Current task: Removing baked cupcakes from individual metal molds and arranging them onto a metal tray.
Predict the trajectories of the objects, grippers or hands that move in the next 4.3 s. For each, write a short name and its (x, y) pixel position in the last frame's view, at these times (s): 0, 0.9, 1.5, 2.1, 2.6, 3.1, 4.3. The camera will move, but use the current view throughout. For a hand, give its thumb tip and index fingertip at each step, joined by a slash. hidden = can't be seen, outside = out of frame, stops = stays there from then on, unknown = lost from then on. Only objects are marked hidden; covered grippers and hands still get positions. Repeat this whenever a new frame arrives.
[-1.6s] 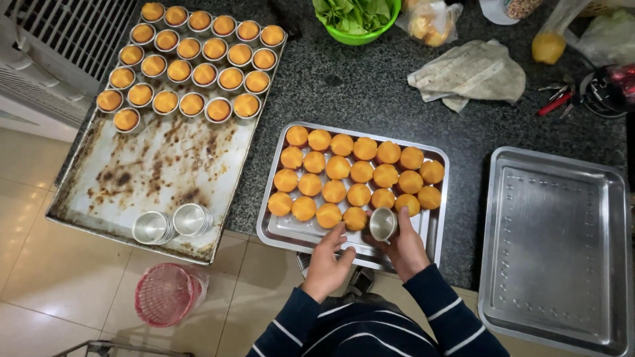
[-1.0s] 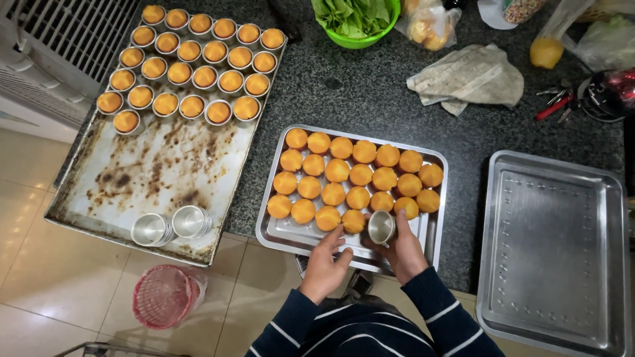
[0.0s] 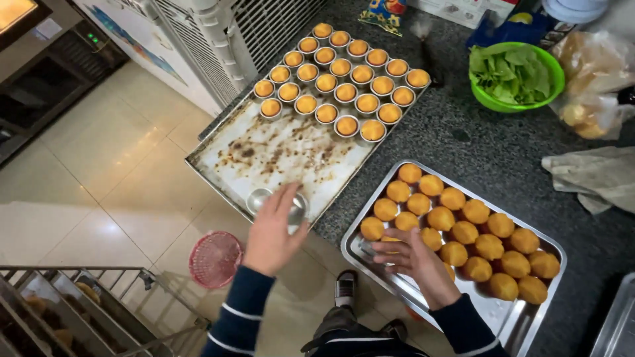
golden cupcake: (270, 107) (275, 108) (366, 171) (427, 258) (479, 333) (479, 320) (462, 291)
small metal mold: (270, 109) (275, 110) (370, 173) (469, 328) (496, 342) (514, 337) (500, 312)
left hand: (308, 221)/(297, 182) (288, 116)/(258, 91) (375, 189)/(371, 154) (456, 314)/(462, 308) (487, 333)/(493, 327) (475, 340)/(481, 300) (444, 317)/(450, 290)
right hand: (416, 227)/(382, 232) (434, 204)/(402, 210) (411, 209)/(388, 210) (466, 324)/(470, 312) (498, 338)/(499, 321) (553, 336)/(505, 318) (543, 312)/(507, 291)

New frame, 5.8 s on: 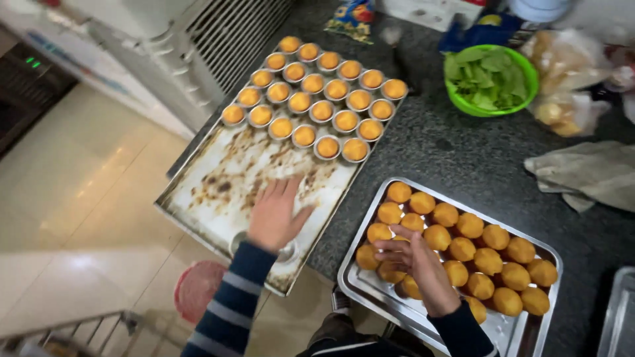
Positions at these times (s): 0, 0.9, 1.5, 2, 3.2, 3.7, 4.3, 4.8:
golden cupcake: (355, 150) (442, 259) (490, 326) outside (501, 332) stops
small metal mold: (355, 152) (445, 261) (498, 344) outside (547, 355) (545, 353) (448, 322) (284, 248)
left hand: (312, 205)/(301, 176) (456, 287)/(456, 235) (494, 334)/(503, 322) outside/(519, 352) outside/(480, 331) outside/(486, 332) outside/(474, 315) (295, 266)/(286, 221)
right hand: (417, 230)/(388, 228) (473, 266)/(450, 246) (526, 352)/(516, 327) outside outside/(548, 340) outside/(544, 337) (477, 295)/(437, 301) (412, 250)/(375, 260)

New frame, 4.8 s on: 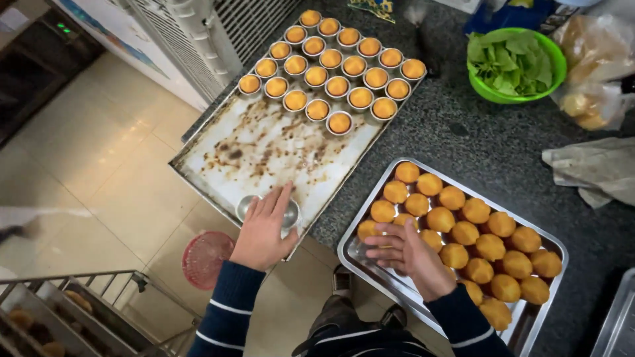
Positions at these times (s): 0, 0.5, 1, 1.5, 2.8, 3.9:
golden cupcake: (339, 123) (339, 123) (370, 167) (414, 230) (358, 255) (357, 248)
small metal mold: (339, 125) (339, 125) (374, 173) (421, 237) (417, 275) (392, 258)
left hand: (295, 228)/(290, 183) (286, 153)/(287, 129) (339, 135)/(351, 108) (433, 258)/(438, 208) (373, 267)/(356, 232) (399, 290)/(373, 229)
right hand: (411, 220)/(373, 228) (413, 201)/(380, 207) (442, 218)/(412, 218) (442, 236)/(431, 222) (431, 281)/(434, 263) (411, 256)/(398, 243)

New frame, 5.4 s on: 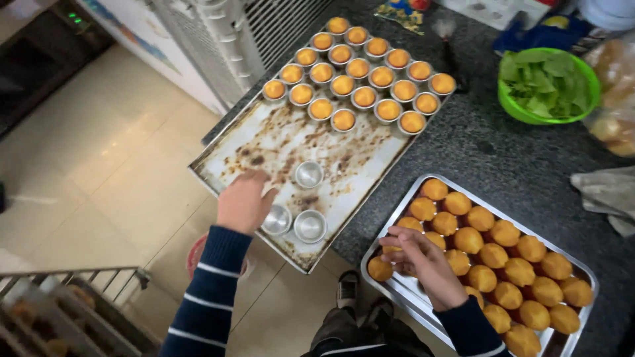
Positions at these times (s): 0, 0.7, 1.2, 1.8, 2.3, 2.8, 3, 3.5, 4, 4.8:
small metal mold: hidden (307, 210) (370, 177) (328, 172) (320, 162) (304, 172) stops
small metal mold: hidden hidden hidden hidden hidden hidden hidden (314, 201) (305, 188) (316, 167)
left hand: (276, 191)/(267, 184) (303, 195)/(305, 188) (365, 190)/(358, 190) (296, 161)/(293, 167) (257, 178)/(255, 169) (305, 222)/(297, 211) (303, 214)/(296, 215) (308, 189)/(309, 184) (306, 196)/(300, 208) (247, 179)/(240, 166)
right hand: (402, 233)/(386, 231) (384, 219)/(366, 219) (397, 176)/(383, 159) (352, 159)/(335, 155) (324, 150)/(322, 146) (317, 164)/(337, 146) (332, 162)/(341, 152) (325, 170)/(312, 186) (319, 164)/(300, 166) (318, 154)/(319, 151)

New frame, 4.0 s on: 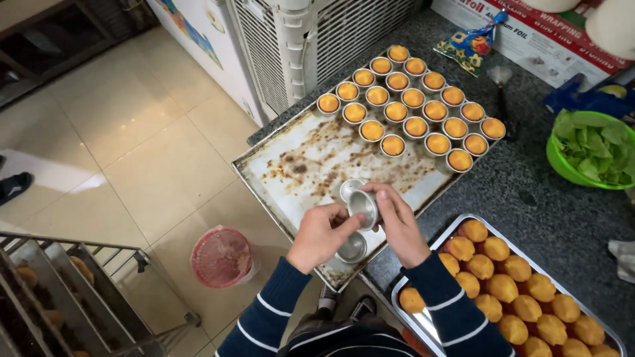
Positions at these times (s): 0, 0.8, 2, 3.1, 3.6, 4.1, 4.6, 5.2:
golden cupcake: (393, 146) (393, 146) (393, 146) (393, 146) (399, 150) (480, 269) (478, 314) outside
small metal mold: (393, 148) (393, 148) (393, 148) (393, 148) (399, 152) (489, 274) outside outside
stack of metal molds: (317, 234) (317, 234) (313, 199) (320, 202) stops
stack of metal molds: (351, 249) (351, 249) (375, 227) (363, 215) stops
small metal mold: (362, 209) (361, 187) hidden hidden hidden hidden hidden hidden
left hand: (362, 217)/(350, 227) (296, 188)/(290, 173) (353, 198)/(367, 180) (359, 181)/(368, 146) (392, 162)/(407, 135) (501, 303)/(508, 257) (465, 353)/(478, 350) outside/(473, 349)
right hand: (385, 190)/(363, 187) (365, 175)/(365, 171) (382, 222)/(382, 212) (404, 203)/(411, 200) (465, 241)/(466, 234) (499, 268)/(486, 256) outside/(481, 344) outside/(504, 351)

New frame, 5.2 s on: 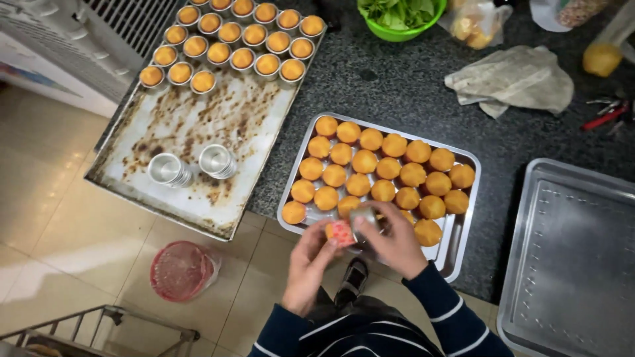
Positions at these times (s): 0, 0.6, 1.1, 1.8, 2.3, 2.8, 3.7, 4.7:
golden cupcake: (339, 234) (321, 220) (320, 218) (316, 216) (313, 215) (313, 215) (313, 215) hidden
golden cupcake: (202, 81) (202, 81) (202, 81) (202, 81) (202, 81) (213, 83) hidden (321, 214)
small metal mold: (365, 220) (374, 218) (373, 214) (290, 204) (220, 156) (214, 157) stops
small metal mold: (202, 83) (202, 83) (202, 83) (202, 83) (202, 83) (214, 85) (292, 167) (371, 188)
left hand: (336, 242)/(332, 220) (321, 230)/(329, 195) (322, 228)/(328, 190) (305, 215)/(287, 166) (238, 174)/(225, 126) (214, 90)/(213, 60) (271, 167)/(279, 156) (326, 224)/(295, 193)
right hand: (357, 221)/(358, 208) (370, 204)/(366, 205) (370, 199)/(367, 201) (297, 187)/(287, 183) (277, 135)/(274, 137) (297, 123)/(295, 128) (286, 168)/(288, 150) (369, 185)/(371, 172)

